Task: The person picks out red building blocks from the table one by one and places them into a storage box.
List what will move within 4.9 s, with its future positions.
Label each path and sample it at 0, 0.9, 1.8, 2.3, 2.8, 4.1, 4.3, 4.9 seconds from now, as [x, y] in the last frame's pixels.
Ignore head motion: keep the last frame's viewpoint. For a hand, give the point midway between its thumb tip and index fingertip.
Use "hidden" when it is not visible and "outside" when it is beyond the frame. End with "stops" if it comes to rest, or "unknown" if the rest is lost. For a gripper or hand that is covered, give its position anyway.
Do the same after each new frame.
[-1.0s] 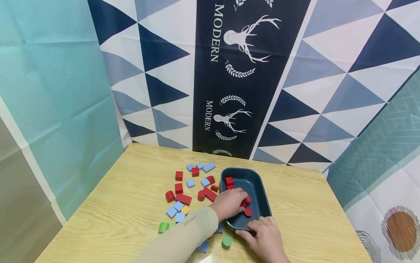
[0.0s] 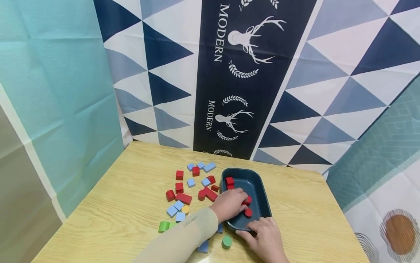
red cube block: hidden [218, 205] [241, 206] [245, 205] [248, 207] [251, 204] stops
left hand: [254, 206] [225, 206] [250, 209] [252, 206] [253, 210] [250, 201] [235, 190] [199, 201]

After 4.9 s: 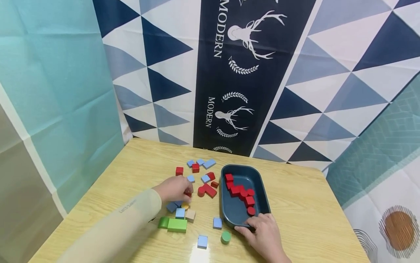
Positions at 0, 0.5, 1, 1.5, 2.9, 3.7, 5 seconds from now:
long red rectangular block: [186, 194] [187, 194] [215, 189] [239, 200] [234, 201] stops
red cylinder block: [170, 192] [170, 192] [170, 192] [170, 192] [126, 209] hidden hidden
left hand: [198, 198] [192, 197] [225, 193] [244, 202] [137, 208] [240, 188] [242, 189]

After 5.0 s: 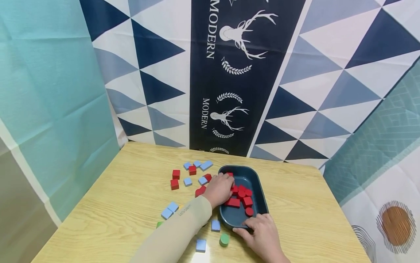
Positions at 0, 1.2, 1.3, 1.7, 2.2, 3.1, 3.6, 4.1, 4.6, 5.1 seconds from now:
red cube block: [175, 184] hidden hidden [236, 204] [242, 205] stops
red cube block: [176, 174] [176, 174] [176, 174] [176, 174] [176, 174] [176, 174] [176, 174] [178, 175] [179, 176] [222, 173]
left hand: [239, 190] [189, 183] [195, 179] [247, 204] [251, 206] [250, 209] [250, 201] [202, 173] [185, 178] [232, 177]

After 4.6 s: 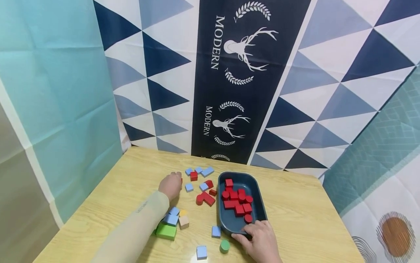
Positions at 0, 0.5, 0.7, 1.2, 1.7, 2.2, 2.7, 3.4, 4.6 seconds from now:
red cube block: [181, 180] [223, 177] [244, 208] [238, 216] hidden hidden hidden [224, 212] [224, 212]
left hand: [186, 183] [233, 182] [253, 209] [246, 219] [244, 217] [246, 211] [245, 212] [231, 195] [243, 202]

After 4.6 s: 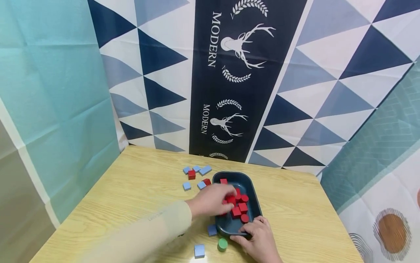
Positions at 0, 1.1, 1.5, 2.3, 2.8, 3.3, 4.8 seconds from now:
left hand: [240, 201] [238, 214] [239, 213] [239, 211] [202, 174] [199, 178] [228, 186]

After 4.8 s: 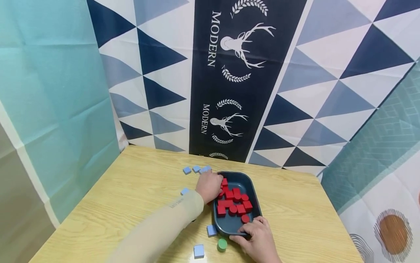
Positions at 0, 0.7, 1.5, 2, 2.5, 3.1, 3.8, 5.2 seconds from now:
long red rectangular block: hidden hidden hidden hidden [207, 197] [206, 201] [211, 180] [228, 203]
left hand: [228, 186] [233, 197] [230, 192] [218, 176] [212, 195] [208, 200] [216, 185] [232, 209]

